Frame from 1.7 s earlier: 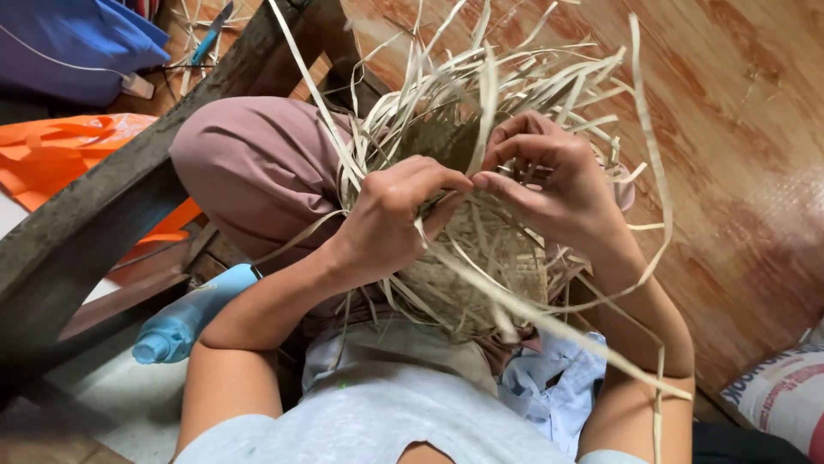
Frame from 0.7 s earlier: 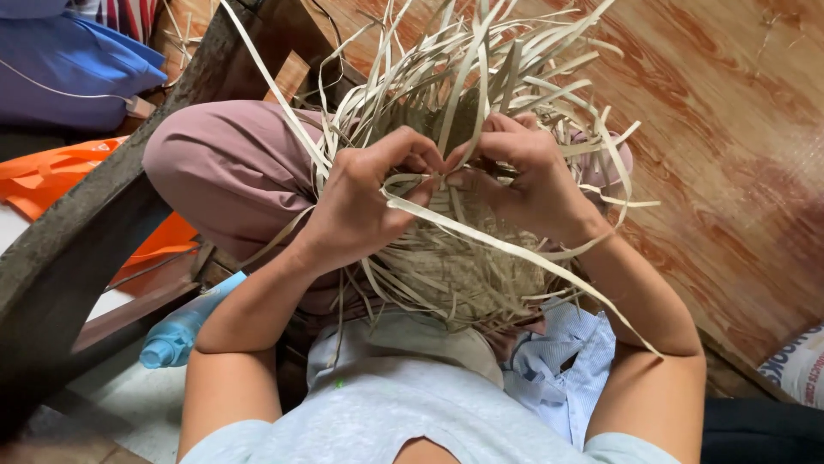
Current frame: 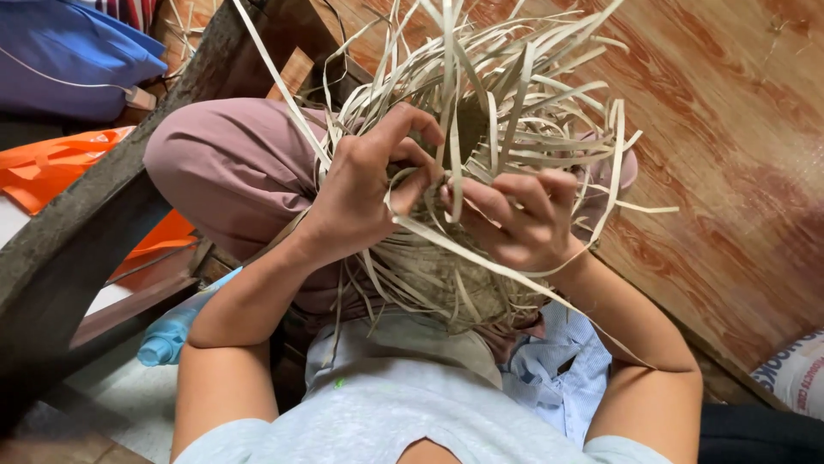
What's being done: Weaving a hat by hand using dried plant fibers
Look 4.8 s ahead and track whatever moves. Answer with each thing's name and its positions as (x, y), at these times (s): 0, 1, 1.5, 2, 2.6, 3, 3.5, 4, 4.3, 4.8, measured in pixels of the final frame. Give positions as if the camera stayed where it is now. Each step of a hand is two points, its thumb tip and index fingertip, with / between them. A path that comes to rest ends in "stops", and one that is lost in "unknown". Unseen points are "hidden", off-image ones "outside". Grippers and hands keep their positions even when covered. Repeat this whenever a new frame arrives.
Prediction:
partly woven straw hat: (453, 193) (458, 196) (434, 194) (439, 195) (456, 193) (471, 193) (467, 195) (466, 195) (464, 196) (471, 197)
left hand: (429, 170)/(440, 137) (444, 168)/(454, 136) (435, 167)/(431, 126) (430, 179)/(449, 167) (447, 180)/(464, 168) (455, 181)/(467, 176) (451, 187)/(459, 186) (447, 189)/(456, 189) (454, 190)/(460, 184) (444, 196)/(432, 149)
right hand: (451, 192)/(454, 206) (455, 167)/(459, 154) (450, 194)/(445, 201) (421, 257)/(410, 259) (642, 363)/(628, 352) (498, 214)/(480, 208) (474, 232)/(458, 218) (484, 174)/(468, 172) (467, 164)/(463, 158) (501, 111)/(538, 37)

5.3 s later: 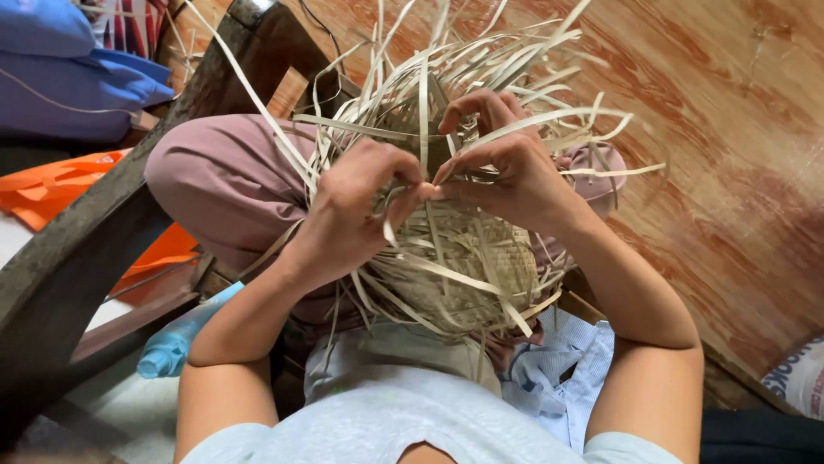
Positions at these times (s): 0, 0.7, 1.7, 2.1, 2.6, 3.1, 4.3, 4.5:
partly woven straw hat: (440, 200) (438, 208) (430, 221) (409, 219) (439, 203) (451, 204) stops
left hand: (424, 189)/(411, 181) (418, 171)/(387, 156) (352, 154)/(341, 157) (254, 237)/(294, 220) (436, 208)/(413, 213) (433, 203)/(428, 200) (441, 184)/(424, 192) (444, 185)/(428, 188)
right hand: (433, 202)/(440, 188) (428, 195)/(434, 183) (444, 269)/(441, 258) (425, 251)/(419, 239) (446, 200)/(453, 200) (465, 208)/(468, 201) (446, 240)/(451, 238) (485, 393)/(487, 383)

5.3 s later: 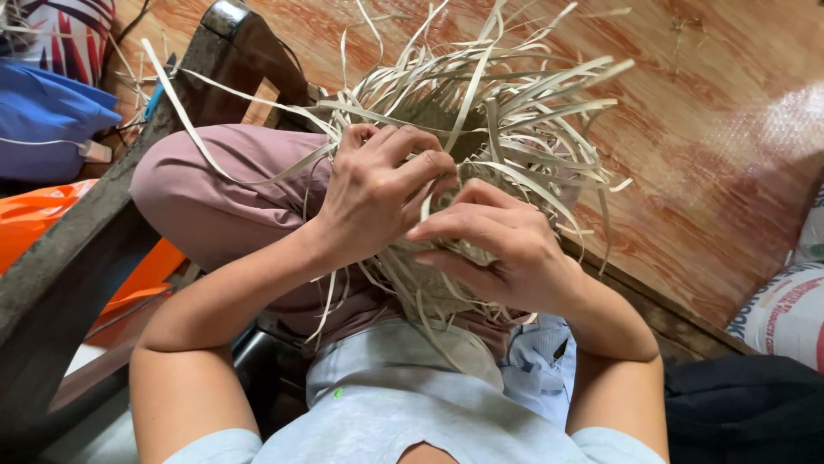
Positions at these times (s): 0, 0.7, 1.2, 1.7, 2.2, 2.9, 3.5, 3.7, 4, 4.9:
left hand: (448, 175)/(451, 168) (409, 168)/(405, 177) (403, 177)/(400, 175) (406, 166)/(403, 176) (404, 168)/(400, 179) (407, 179)/(389, 183) (407, 169)/(389, 173) (403, 165)/(390, 171) (405, 171)/(393, 172) (401, 169)/(400, 173)
right hand: (421, 254)/(414, 233) (427, 170)/(433, 139) (446, 144)/(488, 122) (406, 198)/(414, 201) (427, 177)/(425, 182) (429, 182)/(429, 181) (427, 196)/(413, 195) (421, 206)/(405, 198) (421, 201)/(408, 195) (432, 195)/(417, 187)

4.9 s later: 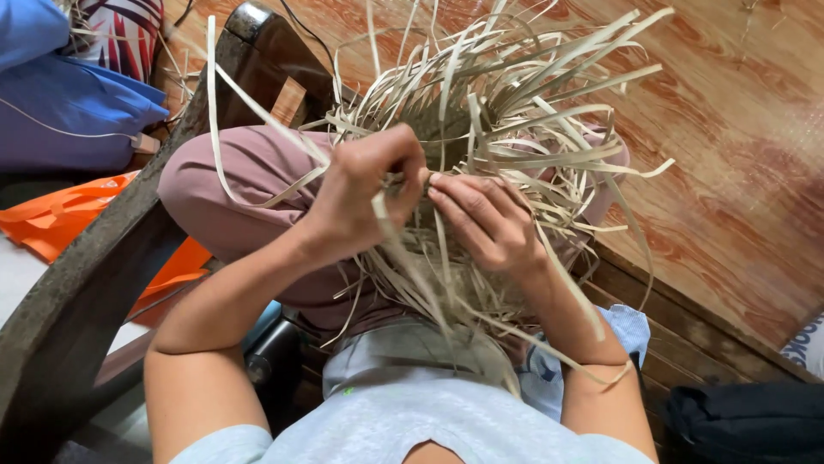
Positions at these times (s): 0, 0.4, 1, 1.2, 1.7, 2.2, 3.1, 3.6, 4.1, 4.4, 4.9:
partly woven straw hat: (448, 200) (460, 195) (469, 195) (470, 194) (478, 202) (477, 198) (470, 205) (461, 203) (457, 198) (463, 200) (467, 201)
left hand: (417, 174)/(415, 179) (435, 175)/(438, 181) (445, 169)/(444, 156) (450, 164)/(449, 146) (450, 168)/(448, 144) (455, 176)/(452, 170) (461, 195)/(446, 152) (443, 196)/(444, 123) (439, 181)/(437, 137) (450, 186)/(460, 151) (451, 184)/(462, 156)
right hand: (446, 202)/(433, 193) (462, 160)/(451, 153) (462, 161)/(502, 119) (462, 196)/(475, 203) (493, 185)/(478, 182) (478, 197)/(466, 193) (446, 211)/(461, 133) (537, 39)/outside (462, 194)/(474, 188) (474, 188)/(484, 188) (489, 193)/(502, 196)

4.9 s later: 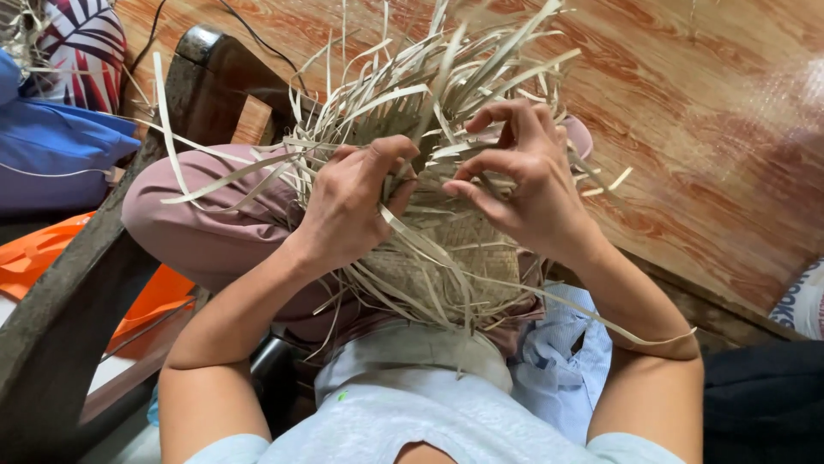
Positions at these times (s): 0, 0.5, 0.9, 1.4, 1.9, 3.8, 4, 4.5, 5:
partly woven straw hat: (427, 193) (424, 193) (421, 194) (423, 191) (422, 190) (399, 210) stops
left hand: (410, 178)/(414, 149) (412, 174)/(415, 138) (405, 172)/(411, 155) (425, 175)/(421, 172) (405, 169)/(415, 175) (347, 178)/(329, 154) (344, 177)/(333, 182) (341, 184)/(340, 192) (350, 192)/(344, 212)
right hand: (447, 182)/(461, 184) (438, 221)/(431, 227) (473, 177)/(475, 175) (438, 185)/(440, 184) (443, 209)/(451, 195) (369, 185)/(368, 175) (367, 186)/(375, 179) (369, 178)/(371, 176) (416, 155)/(413, 134)

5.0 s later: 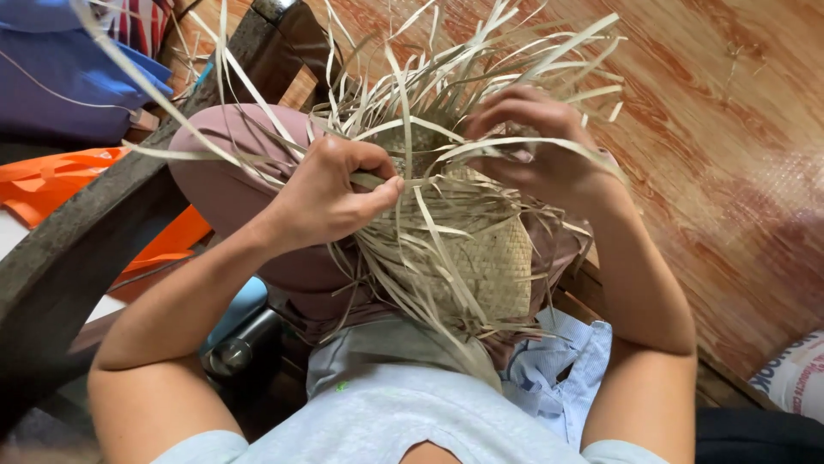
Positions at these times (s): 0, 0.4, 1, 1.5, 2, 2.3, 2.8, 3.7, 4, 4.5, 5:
left hand: (400, 185)/(390, 204) (404, 187)/(397, 205) (409, 180)/(403, 207) (406, 178)/(400, 208) (410, 186)/(407, 198) (411, 186)/(404, 193) (402, 175)/(401, 191) (410, 181)/(409, 181) (414, 177)/(411, 179) (421, 172)/(413, 170) (424, 156)/(421, 169)
right hand: (468, 163)/(473, 142) (447, 322)/(439, 291) (420, 211)/(424, 217) (435, 185)/(425, 184) (429, 189)/(426, 181) (425, 182)/(428, 173) (418, 210)/(409, 207) (453, 185)/(430, 175) (442, 159)/(433, 155) (445, 149)/(445, 143) (446, 182)/(443, 190)

